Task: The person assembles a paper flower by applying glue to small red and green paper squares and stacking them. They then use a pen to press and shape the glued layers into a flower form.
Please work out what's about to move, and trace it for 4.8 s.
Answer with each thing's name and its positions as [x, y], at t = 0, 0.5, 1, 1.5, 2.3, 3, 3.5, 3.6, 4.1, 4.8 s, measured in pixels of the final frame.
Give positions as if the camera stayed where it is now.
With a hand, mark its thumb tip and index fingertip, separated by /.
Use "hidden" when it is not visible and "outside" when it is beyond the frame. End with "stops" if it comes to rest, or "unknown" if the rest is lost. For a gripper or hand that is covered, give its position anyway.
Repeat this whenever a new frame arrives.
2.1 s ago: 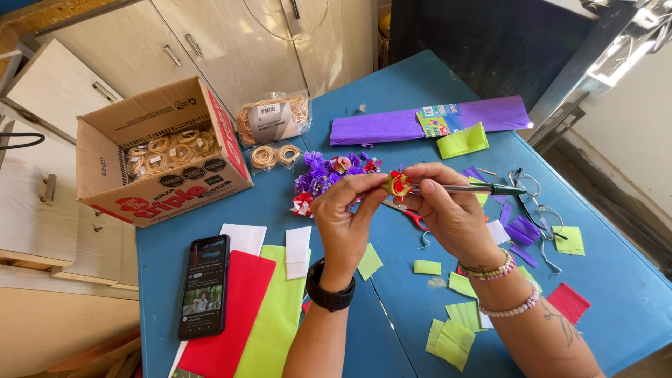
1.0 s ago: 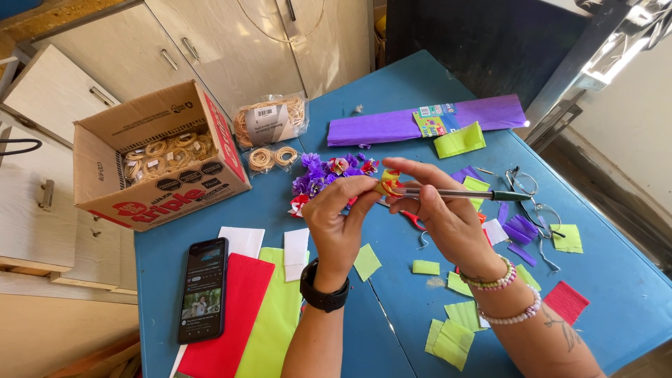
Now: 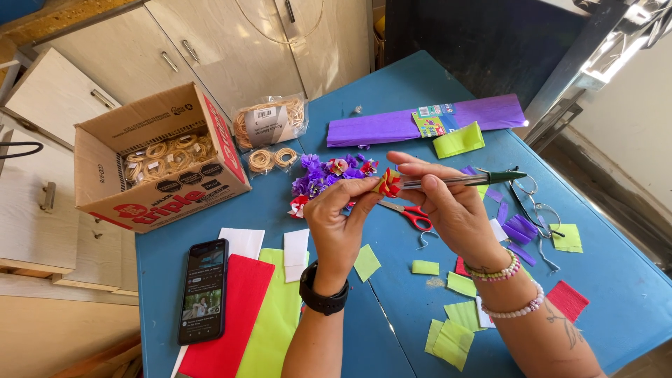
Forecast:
red and green paper flower: [390, 184] [391, 182] [397, 191] [396, 190] [354, 199] [384, 189] [394, 189] [396, 190] [388, 205] [389, 197]
pen with green cap: [463, 181] [449, 175] [448, 175] [471, 184] [397, 222] [395, 258] stops
left hand: [383, 189]/[379, 176] [383, 188]/[374, 175] [387, 197]/[392, 193] [387, 193]/[383, 182] [344, 197]/[343, 190] [380, 195]/[370, 183] [388, 196]/[384, 184] [391, 198]/[386, 185] [392, 205]/[375, 198] [391, 202]/[376, 196]
right hand: [424, 177]/[399, 166] [424, 172]/[402, 166] [426, 173]/[401, 169] [431, 176]/[409, 173] [415, 234]/[422, 238] [391, 196]/[393, 180] [396, 195]/[394, 183] [398, 194]/[396, 183] [394, 207]/[392, 200] [394, 199]/[391, 190]

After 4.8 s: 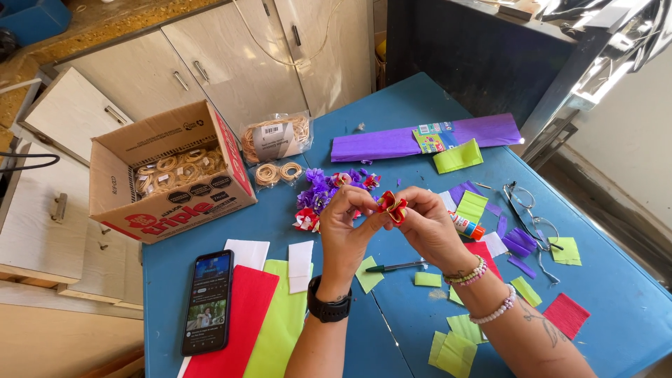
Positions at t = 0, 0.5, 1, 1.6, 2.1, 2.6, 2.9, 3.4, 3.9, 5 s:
red and green paper flower: [392, 208] [402, 206] [399, 206] [405, 216] [405, 224] [409, 228] [404, 234] [407, 221] [405, 222] [388, 226]
left hand: [393, 212]/[379, 207] [402, 210]/[387, 204] [406, 215]/[406, 217] [387, 225]/[389, 212] [390, 218]/[375, 208] [400, 228]/[391, 216] [393, 229]/[386, 221] [396, 222]/[387, 220] [398, 219]/[392, 225] [378, 223]/[385, 211]
right hand: [396, 210]/[393, 202] [404, 207]/[402, 198] [401, 211]/[403, 203] [410, 215]/[405, 208] [421, 217]/[399, 217] [418, 221]/[404, 221] [409, 230]/[401, 231] [415, 222]/[405, 217] [401, 222]/[402, 220] [389, 225]/[385, 223]

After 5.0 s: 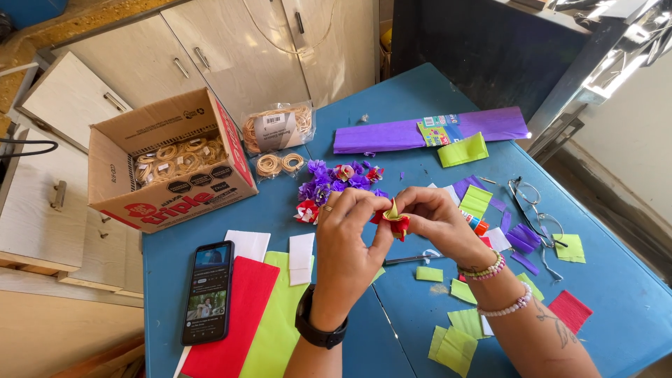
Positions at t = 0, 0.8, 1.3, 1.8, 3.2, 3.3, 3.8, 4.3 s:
red and green paper flower: [394, 220] [405, 195] [402, 216] [400, 210] [412, 210] [412, 210] [417, 216] [411, 210]
left hand: [384, 218]/[391, 205] [392, 204]/[393, 203] [394, 217]/[391, 211] [383, 204]/[381, 205] [389, 209]/[393, 208] [388, 208]/[394, 210] [397, 206]/[400, 207] [407, 211]/[398, 210]
right hand: [394, 220]/[390, 218] [415, 193]/[403, 184] [403, 211]/[396, 209] [411, 203]/[394, 198] [416, 212]/[402, 196] [415, 212]/[401, 197] [421, 215]/[405, 199] [416, 205]/[407, 196]

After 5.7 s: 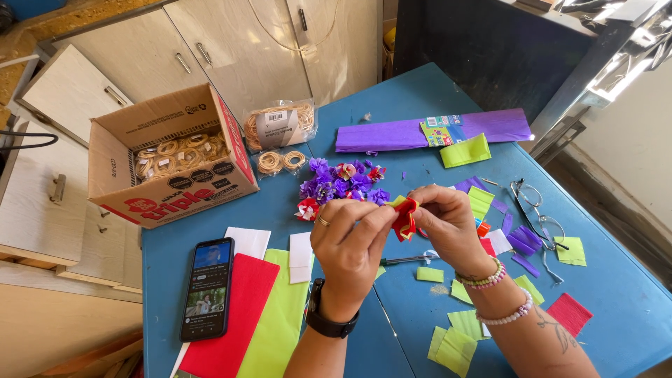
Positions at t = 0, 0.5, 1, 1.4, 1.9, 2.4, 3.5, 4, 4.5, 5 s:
red and green paper flower: [405, 217] [420, 219] [421, 226] [414, 231] [422, 230] [409, 216] [411, 213] [412, 216] [416, 220] [412, 222]
left hand: [399, 206]/[397, 207] [405, 220]/[407, 222] [410, 228]/[412, 233] [407, 217]/[403, 216] [416, 224]/[411, 221] [393, 212]/[401, 211] [413, 217]/[403, 207] [407, 211]/[405, 207] [410, 218]/[411, 216] [405, 220]/[406, 217]
right hand: [410, 211]/[407, 207] [428, 210]/[406, 206] [425, 216]/[407, 217] [412, 215]/[403, 216] [422, 217]/[402, 214] [413, 207]/[400, 200] [411, 212]/[407, 206] [410, 219]/[403, 209] stops

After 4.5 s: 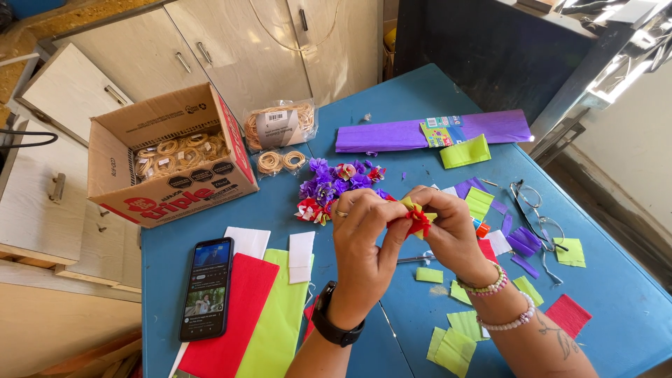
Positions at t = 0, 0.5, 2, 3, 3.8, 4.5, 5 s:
left hand: [410, 215]/[411, 214] [405, 218]/[406, 215] [407, 216]/[412, 218] [406, 218]/[412, 222] [411, 223]/[406, 221] [408, 222]/[404, 217] [421, 234]/[420, 236]
right hand: [410, 218]/[402, 207] [410, 218]/[399, 211] [421, 215]/[398, 215] [421, 220]/[407, 219] [410, 215]/[411, 225] [409, 216]/[405, 226] [434, 213]/[423, 206]

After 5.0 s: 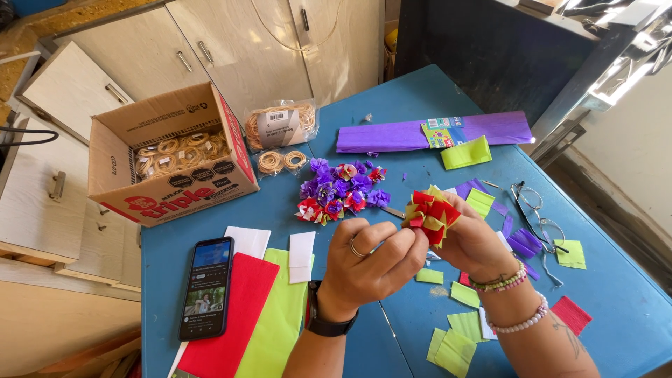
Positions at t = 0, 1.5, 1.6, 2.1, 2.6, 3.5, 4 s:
red and green paper flower: [430, 215] [421, 208] [420, 209] [419, 224] [422, 221] [424, 217] [423, 212]
left hand: [423, 234]/[423, 236] [414, 232]/[418, 225] [414, 233]/[419, 228] [413, 228]/[409, 221] [400, 223]/[406, 213] [413, 224]/[418, 214] [423, 226]/[428, 215]
right hand: [436, 214]/[425, 206] [420, 212]/[409, 205] [418, 212]/[407, 206] [417, 227]/[411, 222] [420, 224]/[417, 230] [429, 218]/[410, 211] [426, 219]/[417, 211]

